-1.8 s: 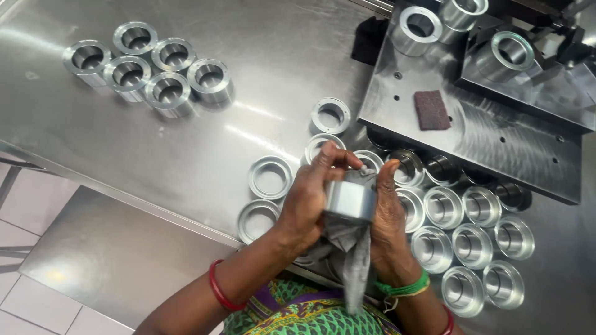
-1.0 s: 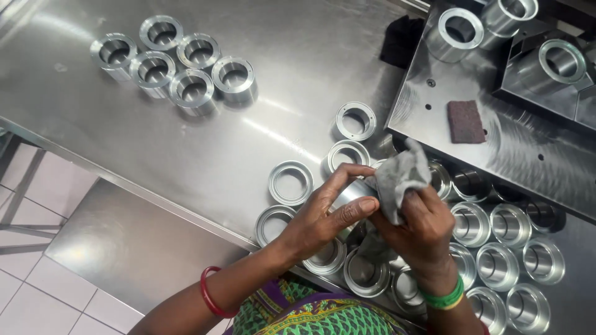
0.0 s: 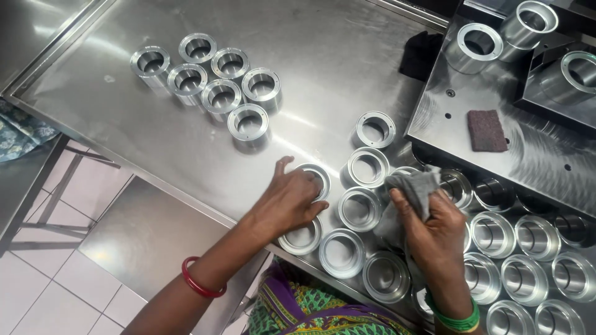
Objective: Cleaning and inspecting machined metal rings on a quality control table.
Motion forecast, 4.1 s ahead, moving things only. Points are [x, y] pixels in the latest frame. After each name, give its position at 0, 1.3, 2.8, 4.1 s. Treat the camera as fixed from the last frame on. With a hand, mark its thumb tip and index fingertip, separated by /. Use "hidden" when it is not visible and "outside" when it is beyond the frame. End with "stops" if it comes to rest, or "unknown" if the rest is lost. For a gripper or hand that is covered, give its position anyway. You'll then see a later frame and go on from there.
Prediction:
grey cloth: [410, 200] [387, 255] hidden [446, 243]
machined metal ring: [312, 182] [400, 238] [394, 225] [158, 8]
left hand: [327, 210]/[310, 199] [396, 181]/[403, 193] [388, 271]/[385, 245] [361, 142]/[365, 138]
right hand: [398, 196]/[400, 186] [425, 194]/[386, 207] [378, 230]/[389, 207] [450, 208]/[450, 202]

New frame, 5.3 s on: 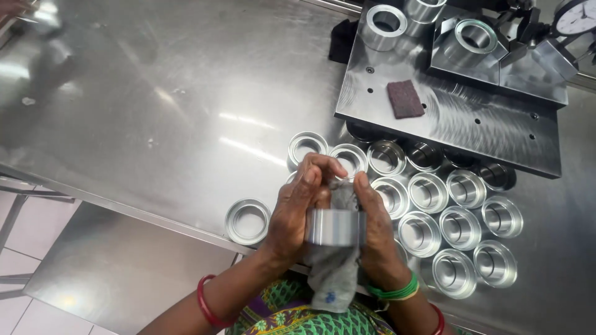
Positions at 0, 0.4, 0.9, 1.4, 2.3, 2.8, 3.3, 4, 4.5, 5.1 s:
grey cloth: [335, 265] [323, 256] [340, 240] [347, 191] [378, 207] [364, 192] [350, 176] [350, 163] [364, 229] [350, 241]
machined metal ring: [334, 227] [320, 199] [317, 202] [331, 185] [327, 180] [341, 187] [338, 195] [340, 168] [315, 163] [324, 169]
left hand: [309, 168]/[334, 172] [293, 153]/[327, 165] [305, 174]/[319, 178] [311, 153]/[328, 159] [315, 172]/[338, 166] [330, 176]/[353, 163] [321, 164]/[352, 174] [322, 137]/[341, 144] [294, 134]/[294, 128] [312, 152]/[342, 163]
right hand: [366, 178]/[340, 197] [370, 164]/[333, 170] [331, 184]/[328, 182] [338, 192]/[343, 157] [352, 223]/[369, 198] [340, 207]/[335, 196] [322, 224]/[332, 206] [324, 193]/[332, 192] [429, 156]/[373, 174] [329, 207]/[332, 187]

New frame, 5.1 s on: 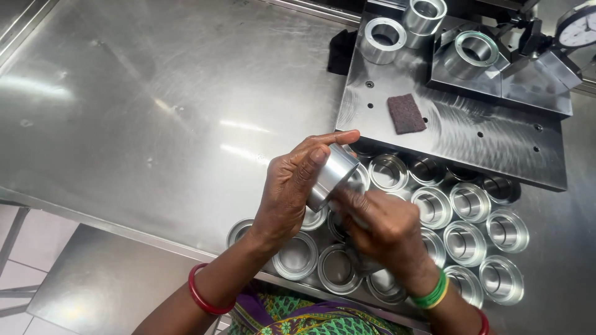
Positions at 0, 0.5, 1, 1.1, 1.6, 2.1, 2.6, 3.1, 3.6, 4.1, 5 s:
grey cloth: [359, 244] [379, 208] [328, 240] [323, 248] [333, 231] [441, 193] [395, 224] [327, 186] [327, 276] [322, 261] [365, 215]
machined metal ring: [331, 175] [326, 199] [324, 200] [320, 191] [306, 167] [191, 120] [143, 88] stops
machined metal ring: [314, 161] [314, 161] [314, 161] [314, 161] [314, 161] [314, 161] [313, 159] [329, 197] [332, 242] [321, 200] [330, 182]
left hand: [317, 154]/[349, 164] [303, 149]/[339, 138] [316, 139]/[348, 147] [304, 134]/[345, 144] [301, 155]/[328, 148] [220, 143]/[209, 126] [307, 175]/[308, 169] [308, 182]/[327, 186] [301, 178]/[330, 174] [291, 157]/[324, 165] [334, 183]/[329, 151]
right hand: [335, 208]/[339, 188] [387, 178]/[378, 175] [366, 147]/[334, 162] [379, 148]/[343, 163] [331, 169]/[331, 146] [459, 180]/[470, 151] [427, 195]/[422, 187] [310, 199]/[311, 173] [373, 175]/[353, 220] [384, 172]/[329, 186] [365, 192]/[378, 171]

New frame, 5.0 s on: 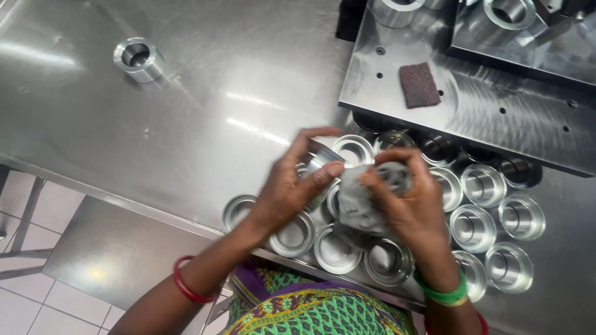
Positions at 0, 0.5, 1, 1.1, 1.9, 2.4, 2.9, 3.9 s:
grey cloth: [368, 200] [420, 202] [405, 204] [379, 205] [352, 237] [384, 226] [414, 215] hidden
machined metal ring: [322, 169] [158, 79] stops
machined metal ring: [313, 190] [313, 190] [297, 160] [309, 175] [349, 208] [316, 188] [226, 142] [174, 109]
left hand: [334, 166]/[331, 130] [276, 171]/[280, 142] [313, 165]/[309, 162] [305, 146]/[318, 162] [340, 164]/[354, 172] [285, 158]/[317, 159] [255, 144]/[239, 120] [260, 243]/[250, 225]
right hand: [369, 176]/[385, 153] [464, 165]/[466, 162] [432, 159]/[437, 159] [381, 169]/[392, 161] [375, 157]/[361, 193] [360, 162]/[341, 186] [459, 183]/[453, 160] unknown

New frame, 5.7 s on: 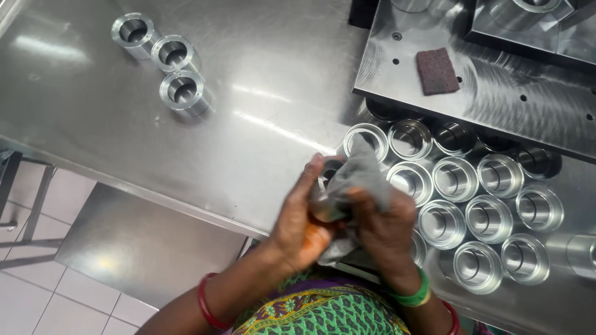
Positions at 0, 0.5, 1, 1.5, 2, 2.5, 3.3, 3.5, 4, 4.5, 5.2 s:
grey cloth: [356, 186] [463, 242] [466, 211] [325, 191] [349, 220] [336, 254] [480, 232] [494, 233] [335, 185] [353, 216] [322, 194]
machined metal ring: [330, 189] [171, 134] [120, 88] stops
machined metal ring: [292, 229] [292, 229] [300, 227] [300, 220] [340, 272] [322, 198] [128, 130] stops
machined metal ring: [365, 143] [365, 143] [365, 143] [365, 143] [365, 143] [365, 143] [365, 143] [371, 165] [319, 213] [321, 246] [289, 203]
left hand: [308, 162]/[333, 160] [204, 149]/[168, 116] [317, 271]/[303, 238] [310, 183]/[329, 191] [311, 184]/[336, 179] [287, 168]/[317, 165] [253, 154]/[256, 134] [363, 183]/[375, 169] [317, 182]/[337, 192] [301, 183]/[333, 192] [282, 183]/[309, 183]
right hand: [355, 191]/[355, 190] [533, 181]/[530, 173] [526, 213]/[530, 197] [294, 238]/[305, 212] [376, 190]/[339, 219] [379, 172]/[330, 185] [590, 205]/[533, 200] outside/[551, 210] [311, 220]/[313, 203] [369, 184]/[350, 214] [322, 200]/[329, 202]

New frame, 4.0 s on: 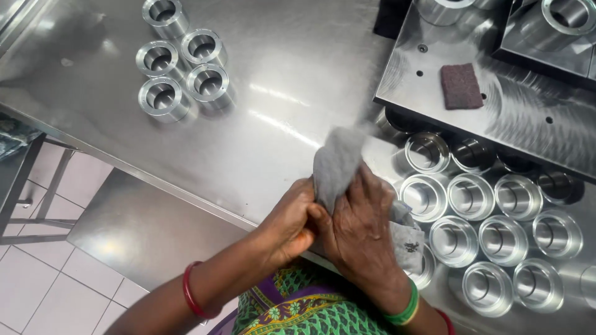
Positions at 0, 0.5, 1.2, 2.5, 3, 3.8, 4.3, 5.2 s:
grey cloth: [343, 172] [358, 202] [329, 180] [387, 212] [352, 209] [437, 199] [476, 216] hidden
machined metal ring: [326, 194] [333, 218] [302, 181] [198, 120] stops
machined metal ring: [370, 187] [370, 187] [370, 187] [326, 201] [329, 209] [294, 169] [232, 99] [232, 99]
left hand: [325, 169]/[344, 180] [311, 161]/[341, 175] [291, 168]/[317, 171] [313, 176]/[329, 182] [313, 159]/[333, 158] [312, 170]/[315, 146] [320, 179]/[322, 138] [345, 270]/[347, 243]
right hand: [316, 204]/[320, 189] [376, 173]/[356, 201] [329, 184]/[335, 189] [318, 174]/[326, 160] [370, 162]/[354, 184] [497, 184]/[473, 190] [559, 222]/[529, 196] unknown

